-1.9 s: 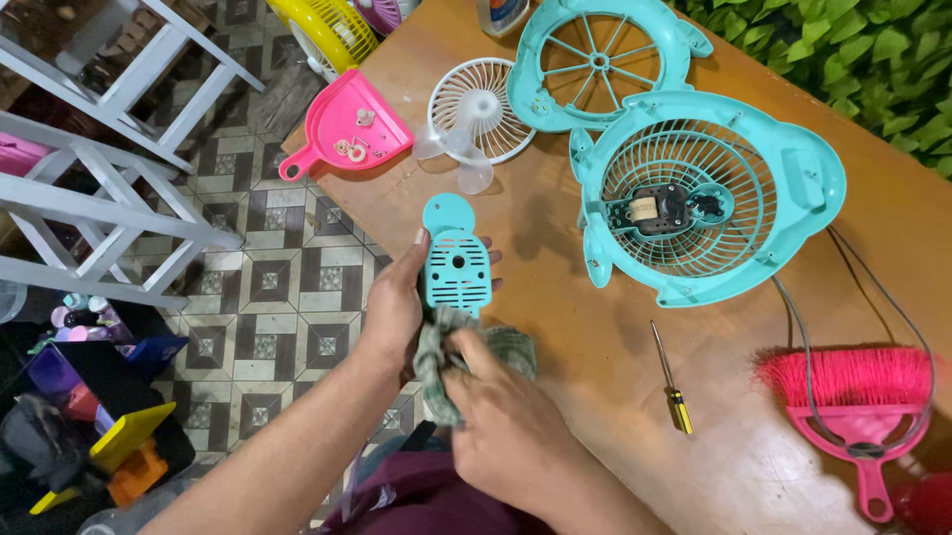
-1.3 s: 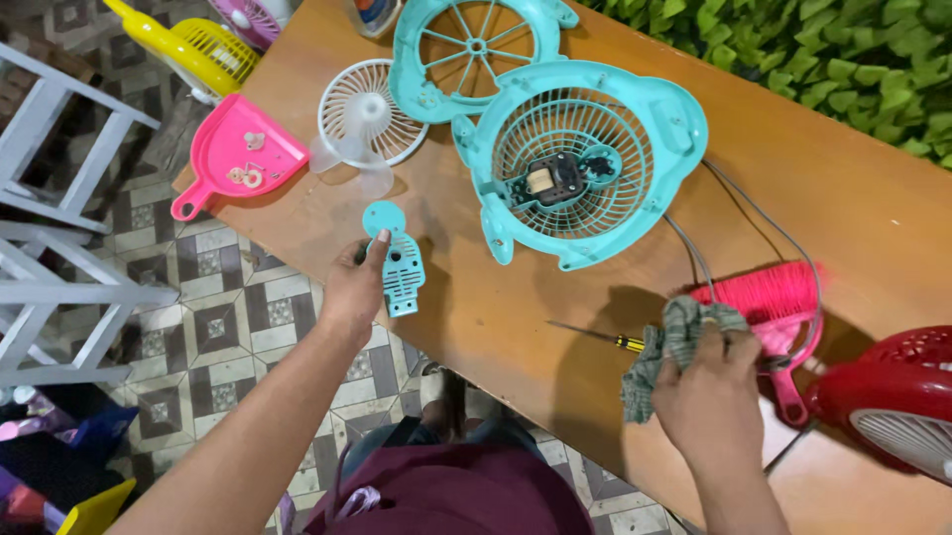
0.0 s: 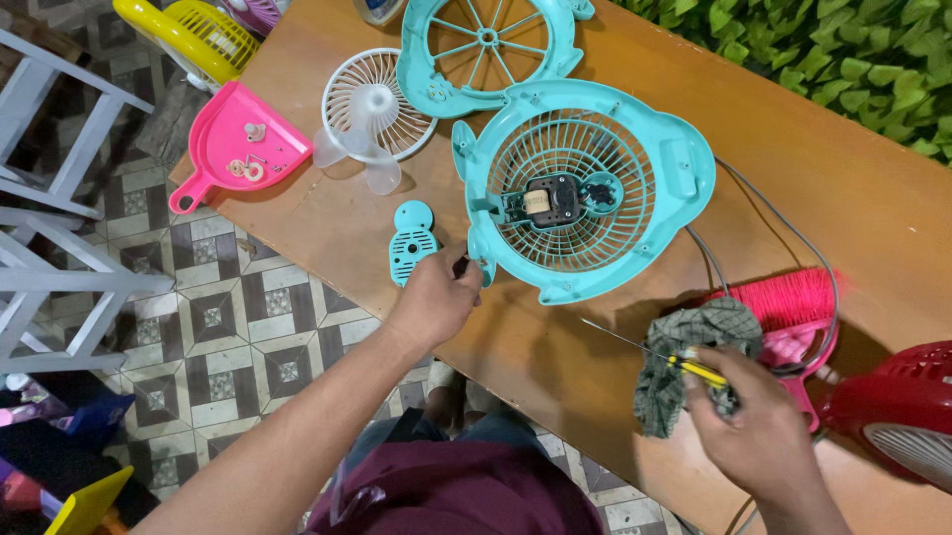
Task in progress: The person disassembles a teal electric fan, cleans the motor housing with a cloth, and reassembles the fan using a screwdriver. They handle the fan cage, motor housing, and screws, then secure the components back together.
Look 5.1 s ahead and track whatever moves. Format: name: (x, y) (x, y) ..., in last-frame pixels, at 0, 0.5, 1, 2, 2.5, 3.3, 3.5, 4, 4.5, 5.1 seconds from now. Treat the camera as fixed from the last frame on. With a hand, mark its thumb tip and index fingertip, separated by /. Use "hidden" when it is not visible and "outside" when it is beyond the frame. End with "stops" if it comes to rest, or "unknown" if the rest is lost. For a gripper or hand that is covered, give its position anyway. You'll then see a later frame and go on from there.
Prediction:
yellow-handled screwdriver: (663, 357) (626, 202) (613, 184) (590, 166) (593, 129) (583, 143) stops
teal fan cage with motor: (580, 190) (576, 189) (571, 187) (567, 184) stops
right hand: (690, 380)/(703, 349) (633, 200)/(651, 184) (608, 185)/(626, 167) (572, 171)/(607, 164) (578, 128)/(604, 119) (570, 148)/(588, 135) stops

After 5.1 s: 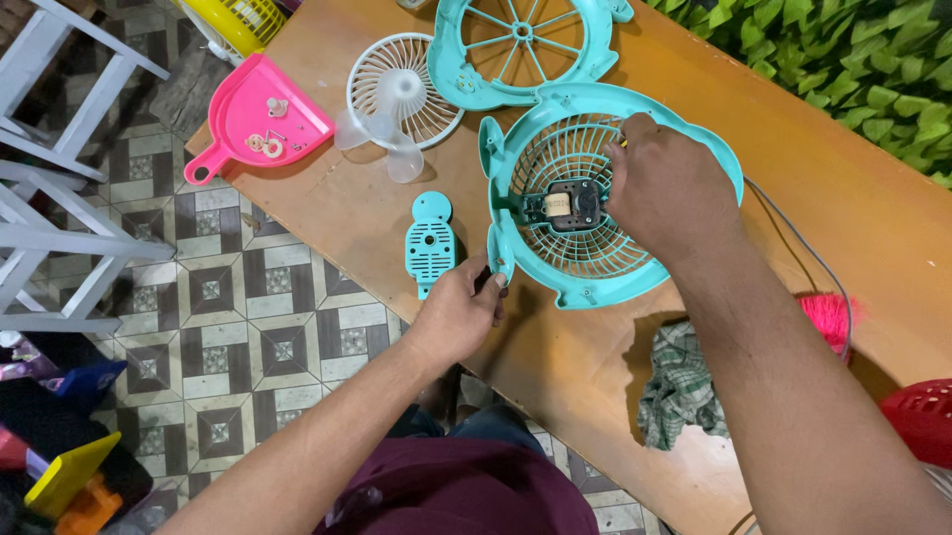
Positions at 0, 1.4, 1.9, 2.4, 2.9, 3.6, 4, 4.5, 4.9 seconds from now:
small teal slotted motor cover: (430, 242) (430, 242) (430, 242) (430, 242) (430, 242) (427, 245) (426, 294) (408, 424) (617, 294)
yellow-handled screwdriver: (619, 146) hidden hidden hidden (818, 355) (594, 359) (589, 380) stops
left hand: (504, 278)/(505, 286) (502, 280)/(503, 280) (499, 277)/(502, 272) (500, 278)/(505, 271) (445, 261)/(429, 237) (439, 268)/(415, 251) (402, 307)/(416, 287) (403, 371)/(433, 354) (321, 335)/(343, 323)
right hand: (608, 152)/(635, 147) (605, 150)/(637, 152) (605, 156)/(617, 149) (601, 150)/(613, 144) (842, 384)/(834, 376) (594, 395)/(615, 379) (734, 405)/(776, 394) (428, 470)/(428, 374) (603, 336)/(663, 257)

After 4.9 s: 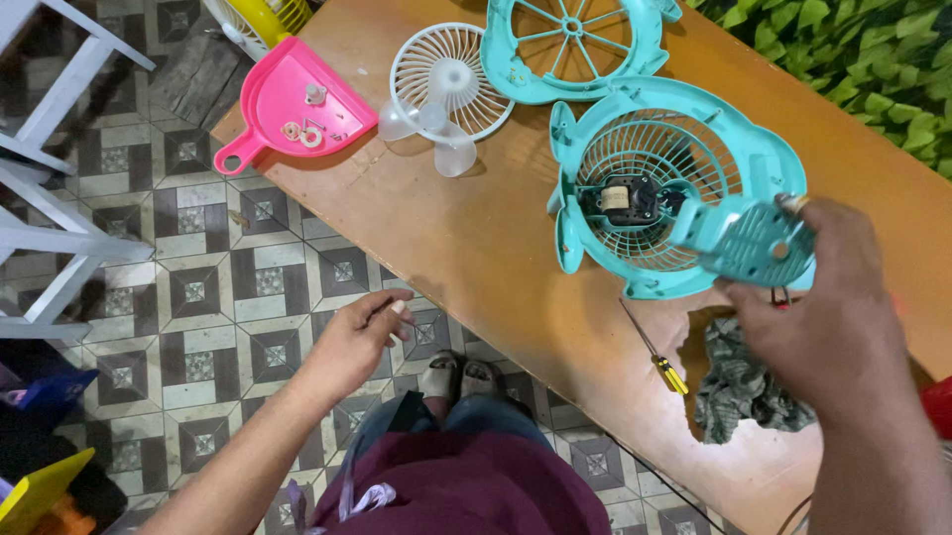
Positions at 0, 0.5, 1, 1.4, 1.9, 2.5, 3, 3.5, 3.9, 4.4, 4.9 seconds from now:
small teal slotted motor cover: (748, 242) (650, 177) (630, 177) (619, 184) (626, 184) (623, 189) (625, 187) (617, 190) (635, 191) stops
green checked cloth: (747, 382) (747, 382) (747, 382) (747, 382) (747, 382) (747, 382) (747, 382) (747, 382) (751, 347) (816, 357) (847, 342)
teal fan cage with motor: (672, 187) (672, 187) (672, 187) (672, 187) (643, 185) (639, 187) (636, 185) (632, 184) (679, 177) stops
left hand: (399, 305)/(413, 294) (351, 337)/(365, 332) (413, 300)/(420, 294) (547, 241)/(546, 195) (577, 209)/(580, 181) (578, 216)/(575, 189) (618, 223)/(594, 154) (601, 226)/(589, 157) (636, 225)/(615, 137) (282, 125)/(267, 130) (281, 131)/(263, 142)
right hand: (721, 287)/(790, 206) (653, 213)/(674, 139) (629, 217)/(642, 148) (624, 222)/(626, 154) (634, 221)/(644, 161) (723, 252)/(753, 225) (665, 371)/(683, 352) (772, 374)/(813, 358) (782, 358)/(811, 341) (869, 373)/(890, 355) (909, 370)/(940, 355)

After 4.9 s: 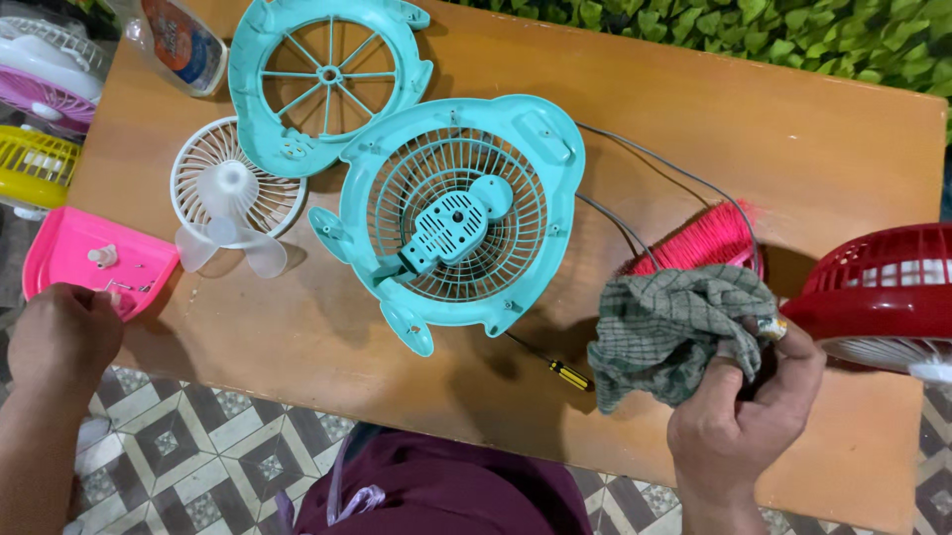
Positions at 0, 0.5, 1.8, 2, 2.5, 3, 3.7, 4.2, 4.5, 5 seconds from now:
green checked cloth: (677, 333) (598, 297) (627, 298) (619, 316) (638, 332) stops
small metal screw: hidden (222, 281) (436, 280) (412, 285) (436, 296) (452, 213) hidden hidden hidden hidden
left hand: (104, 298)/(95, 314) (209, 306)/(206, 282) (424, 291)/(427, 284) (412, 296)/(409, 277) (432, 298)/(434, 298) (323, 285)/(343, 283) (358, 304)/(370, 327) (361, 315)/(375, 318) (363, 319)/(375, 317) (364, 324)/(372, 322)
right hand: (737, 348)/(758, 323) (671, 312)/(690, 261) (648, 339)/(670, 289) (633, 326)/(669, 289) (442, 317)/(451, 284) (451, 215)/(457, 203) (455, 230)/(442, 215) (460, 228)/(448, 217) (462, 226)/(454, 219) (438, 220)/(442, 199)

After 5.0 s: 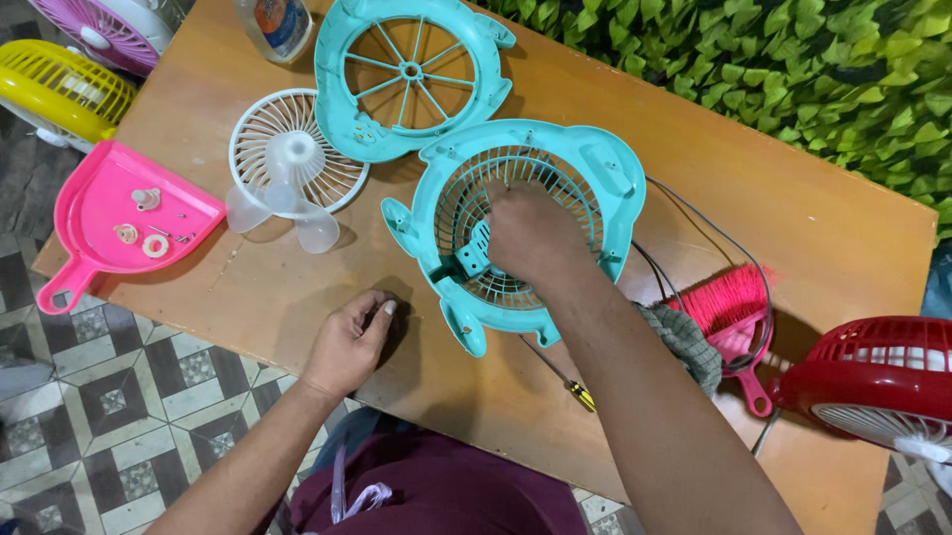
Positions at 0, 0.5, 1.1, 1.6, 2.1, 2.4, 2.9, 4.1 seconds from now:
left hand: (393, 309)/(397, 309) (393, 310)/(396, 311) (392, 312)/(395, 319) (389, 315)/(393, 315) (248, 297)/(264, 290) (126, 253)/(115, 240) (123, 245)/(135, 227) (130, 204)/(122, 195)
right hand: (491, 221)/(497, 203) (487, 226)/(496, 201) (491, 222)/(502, 209) (491, 211)/(508, 202) (494, 211)/(509, 203) (498, 209)/(513, 208) (574, 239)/(582, 228) (718, 353)/(754, 340)

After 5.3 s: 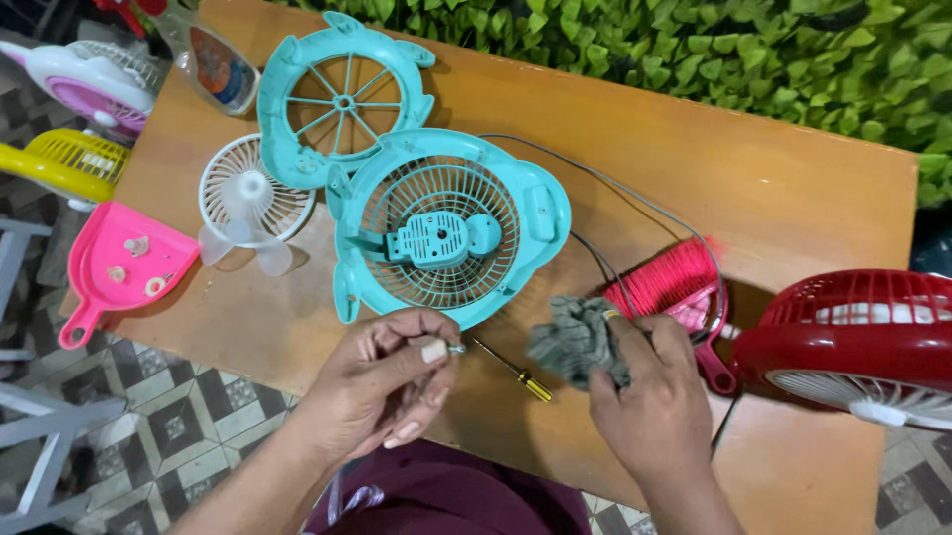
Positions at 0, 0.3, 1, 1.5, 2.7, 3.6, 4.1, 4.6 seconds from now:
green checked cloth: (580, 342) (584, 334) (623, 319) stops
yellow-handled screwdriver: (521, 376) (521, 376) (521, 376) (521, 376) (521, 376) (527, 364) (632, 268) (464, 172)
teal fan cage with motor: (445, 230) (445, 230) (445, 230) (445, 230) (445, 230) (462, 219) stops
small metal screw: (455, 349) (479, 344) (449, 236) hidden hidden hidden hidden hidden
left hand: (438, 344)/(455, 346) (463, 343)/(465, 359) (330, 302)/(343, 312) (355, 307)/(380, 314) (350, 313)/(375, 321) (416, 243)/(368, 242) (415, 244)/(327, 162) (397, 247)/(326, 161)
right hand: (601, 371)/(615, 319) (568, 348)/(599, 305) (448, 245)/(455, 238) (452, 260)/(453, 259) (462, 286)/(460, 270) (538, 381)/(548, 362) (632, 275)/(642, 256) (450, 177)/(467, 159)

